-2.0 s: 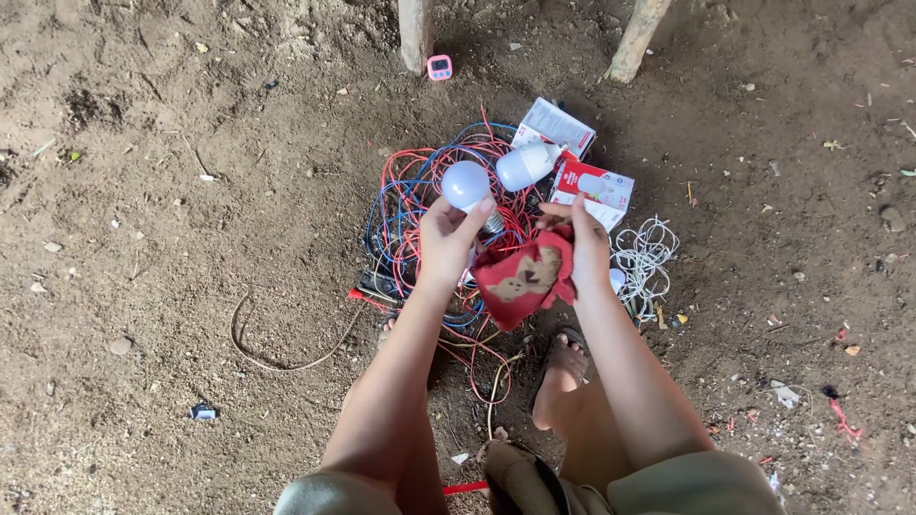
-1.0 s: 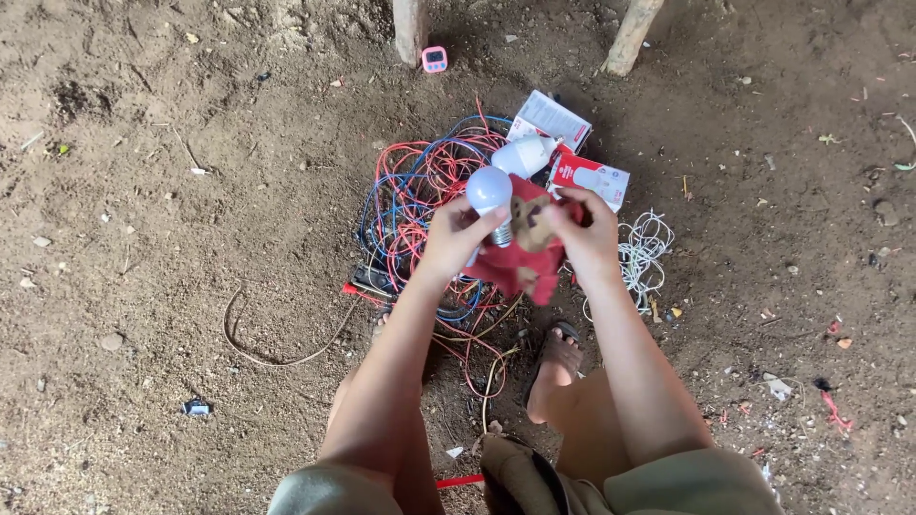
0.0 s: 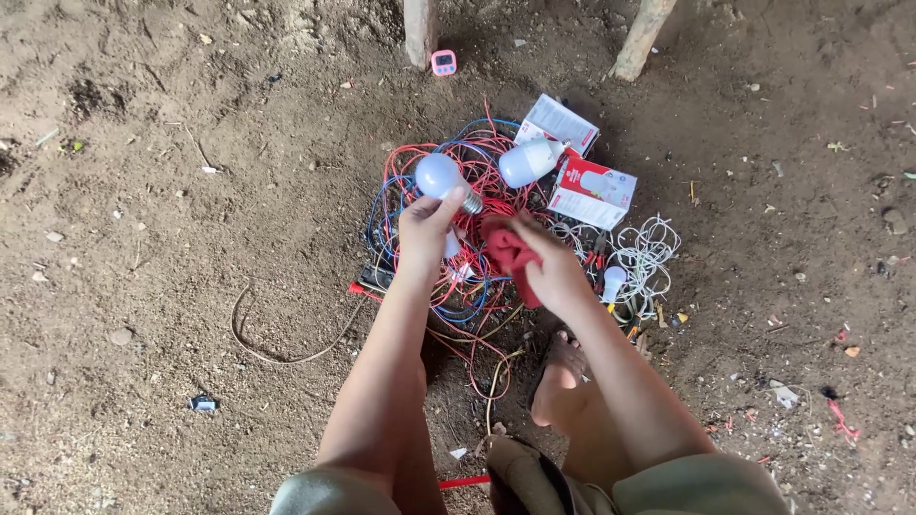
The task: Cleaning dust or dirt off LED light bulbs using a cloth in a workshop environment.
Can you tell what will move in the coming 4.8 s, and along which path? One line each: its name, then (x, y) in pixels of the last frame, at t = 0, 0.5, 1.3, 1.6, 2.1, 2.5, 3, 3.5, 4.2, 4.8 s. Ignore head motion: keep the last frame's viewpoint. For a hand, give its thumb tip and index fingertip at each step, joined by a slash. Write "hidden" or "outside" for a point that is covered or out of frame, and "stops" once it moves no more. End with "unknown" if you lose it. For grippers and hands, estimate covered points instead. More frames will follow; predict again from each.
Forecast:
round white LED bulb: (442, 179) (458, 186) (482, 232) (491, 249) (480, 204) (473, 228) (513, 210) (484, 193) (430, 176) (434, 175)
red cloth with teddy bear print: (510, 255) (540, 244) (492, 196) (498, 219) (506, 186) (493, 193) (518, 227) (511, 230) (470, 235) (483, 231)
left hand: (463, 190)/(459, 201) (487, 206)/(477, 200) (489, 237)/(468, 235) (496, 260)/(477, 241) (490, 213)/(477, 212) (488, 227)/(484, 229) (504, 222)/(496, 205) (488, 207)/(465, 185) (414, 179)/(434, 195) (418, 181)/(433, 192)
right hand: (526, 254)/(510, 217) (572, 233)/(576, 218) (481, 244)/(472, 210) (501, 241)/(495, 209) (508, 210)/(516, 175) (483, 217)/(477, 193) (546, 175)/(536, 178) (509, 204)/(518, 225) (478, 240)/(474, 213) (489, 242)/(476, 218)

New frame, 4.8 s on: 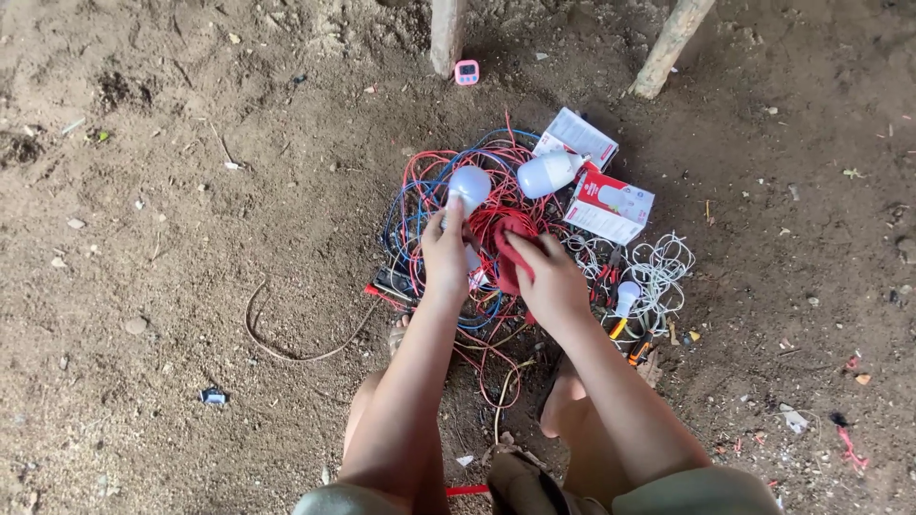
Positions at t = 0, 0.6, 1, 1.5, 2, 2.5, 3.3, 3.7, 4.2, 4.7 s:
round white LED bulb: (468, 190) (498, 197) (519, 209) (541, 231) (523, 251) (513, 255) (509, 286) (509, 287) (505, 273) (503, 269)
red cloth with teddy bear print: (514, 249) (505, 241) (547, 243) (536, 254) (530, 280) (527, 288) (538, 314) (536, 318) (512, 308) (502, 306)
left hand: (453, 196)/(465, 206) (479, 201)/(496, 224) (499, 211)/(505, 245) (527, 233)/(514, 266) (511, 231)/(497, 268) (470, 202)/(485, 252) (500, 216)/(508, 280) (505, 222)/(503, 285) (412, 200)/(467, 213) (398, 209)/(446, 211)
right hand: (519, 260)/(508, 236) (507, 259)/(495, 238) (562, 207)/(566, 197) (535, 225)/(548, 198) (516, 275)/(530, 211) (507, 283)/(517, 236) (510, 316)/(504, 265) (509, 314)/(503, 268) (496, 294)/(495, 255) (492, 286)/(494, 252)

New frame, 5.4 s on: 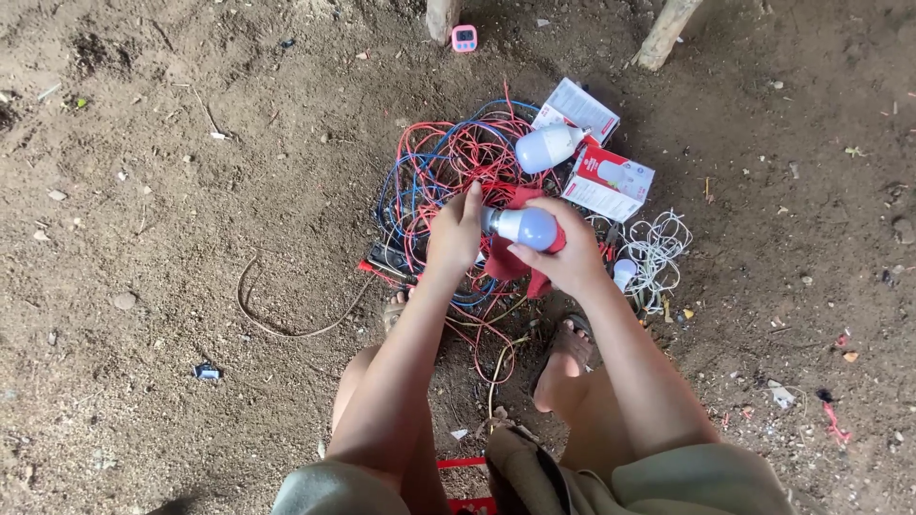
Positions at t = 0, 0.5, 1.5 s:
red cloth with teddy bear print: (518, 255) (512, 284) (535, 287)
left hand: (474, 182)/(482, 204) (479, 197)/(486, 207) (509, 205)/(500, 207)
right hand: (510, 248)/(527, 204) (513, 231)/(517, 214) (555, 224)/(536, 243)

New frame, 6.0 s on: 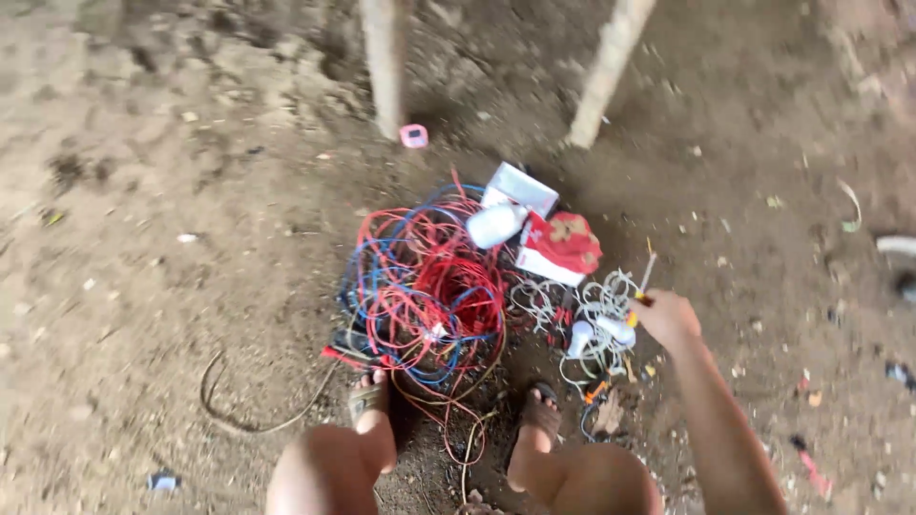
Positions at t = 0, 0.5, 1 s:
yellow-handled screwdriver: (640, 293) (623, 232) (477, 260)
right hand: (633, 305)/(640, 305) (619, 258)/(633, 255) (476, 280)/(487, 276)

